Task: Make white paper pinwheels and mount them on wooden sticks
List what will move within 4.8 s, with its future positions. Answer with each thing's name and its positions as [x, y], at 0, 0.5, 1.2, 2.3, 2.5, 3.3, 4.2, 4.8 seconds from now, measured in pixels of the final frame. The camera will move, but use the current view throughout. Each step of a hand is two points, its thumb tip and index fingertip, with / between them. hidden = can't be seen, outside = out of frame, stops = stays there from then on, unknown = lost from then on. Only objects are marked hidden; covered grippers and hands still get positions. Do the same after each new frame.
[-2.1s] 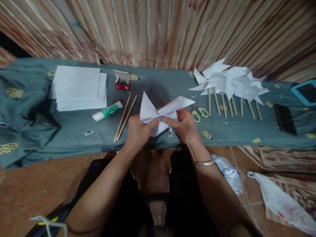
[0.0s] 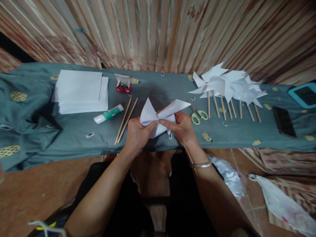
white paper pinwheel: [159, 119] [159, 120] [159, 124] [179, 138] [183, 141] [191, 160] [191, 164] [192, 164]
wooden stick: [127, 120] [127, 120] [127, 120] [159, 117] [174, 126] [183, 143] [184, 145] [188, 146]
left hand: [158, 121]/[157, 122] [160, 124]/[157, 121] [160, 128]/[158, 126] [160, 120]/[161, 117] [173, 131]/[173, 127] [178, 151]/[183, 145] [180, 155]/[184, 147] [183, 158]/[183, 151]
right hand: [160, 121]/[164, 113] [161, 122]/[165, 113] [160, 125]/[163, 114] [186, 140]/[183, 128] [195, 141]/[191, 134] [209, 153]/[212, 141] [207, 158]/[226, 134] [204, 159]/[208, 134]

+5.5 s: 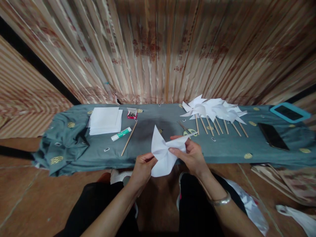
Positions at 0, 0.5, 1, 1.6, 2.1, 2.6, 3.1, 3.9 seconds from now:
white paper pinwheel: [166, 150] [168, 173] [166, 174] [166, 173] [167, 175] [168, 175] [168, 176] [161, 150]
wooden stick: [153, 157] [163, 158] [166, 159] [166, 159] [167, 160] [168, 161] [167, 161] [152, 183]
left hand: [165, 157]/[166, 155] [164, 167]/[163, 162] [163, 170]/[165, 169] [163, 167]/[165, 166] [164, 168]/[166, 168] [163, 168]/[165, 169] [164, 168]/[165, 169] [162, 159]/[161, 157]
right hand: [169, 149]/[171, 140] [176, 172]/[177, 150] [174, 171]/[175, 150] [174, 169]/[172, 151] [171, 173]/[173, 152] [171, 171]/[169, 158] [169, 173]/[172, 169] [161, 150]/[163, 148]

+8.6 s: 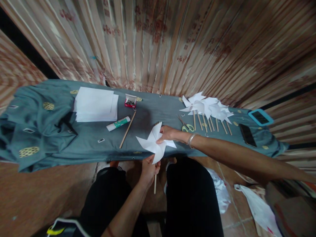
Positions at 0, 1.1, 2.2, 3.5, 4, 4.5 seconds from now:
white paper pinwheel: [156, 143] [157, 142] [160, 108] [155, 122] [151, 122] [149, 116]
wooden stick: [156, 172] [157, 174] [163, 139] [163, 148] [157, 143] [155, 135]
left hand: [162, 157]/[160, 163] [161, 161]/[161, 160] [167, 128]/[165, 129] [163, 137]/[159, 137] [157, 139]/[151, 134] [155, 131]/[151, 128]
right hand: [157, 144]/[155, 139] [157, 143]/[155, 138] [160, 148]/[158, 148] [160, 145]/[159, 147] [164, 135]/[162, 137] [160, 117]/[155, 115]

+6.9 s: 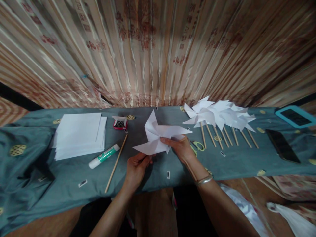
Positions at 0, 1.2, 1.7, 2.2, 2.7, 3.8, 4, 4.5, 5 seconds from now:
white paper pinwheel: [159, 138] [161, 157] [162, 154] [160, 153] stops
left hand: [153, 155]/[154, 158] [149, 156]/[152, 152] [161, 165]/[164, 161] [160, 165]/[164, 162] [160, 166]/[163, 164] [162, 167]/[164, 166] stops
right hand: [161, 139]/[164, 137] [163, 157]/[160, 148] [171, 146]/[167, 145] [162, 157]/[158, 159] [162, 159]/[159, 161] [162, 160]/[162, 164] stops

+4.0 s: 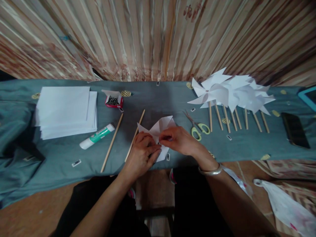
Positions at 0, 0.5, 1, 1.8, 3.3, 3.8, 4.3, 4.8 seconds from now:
right hand: [162, 141]/[159, 144] [159, 142]/[160, 146] [161, 142]/[162, 145] [161, 140]/[160, 142] [165, 141]/[164, 144] [167, 145]/[166, 148] [168, 146]/[166, 149] [167, 150]/[162, 149]

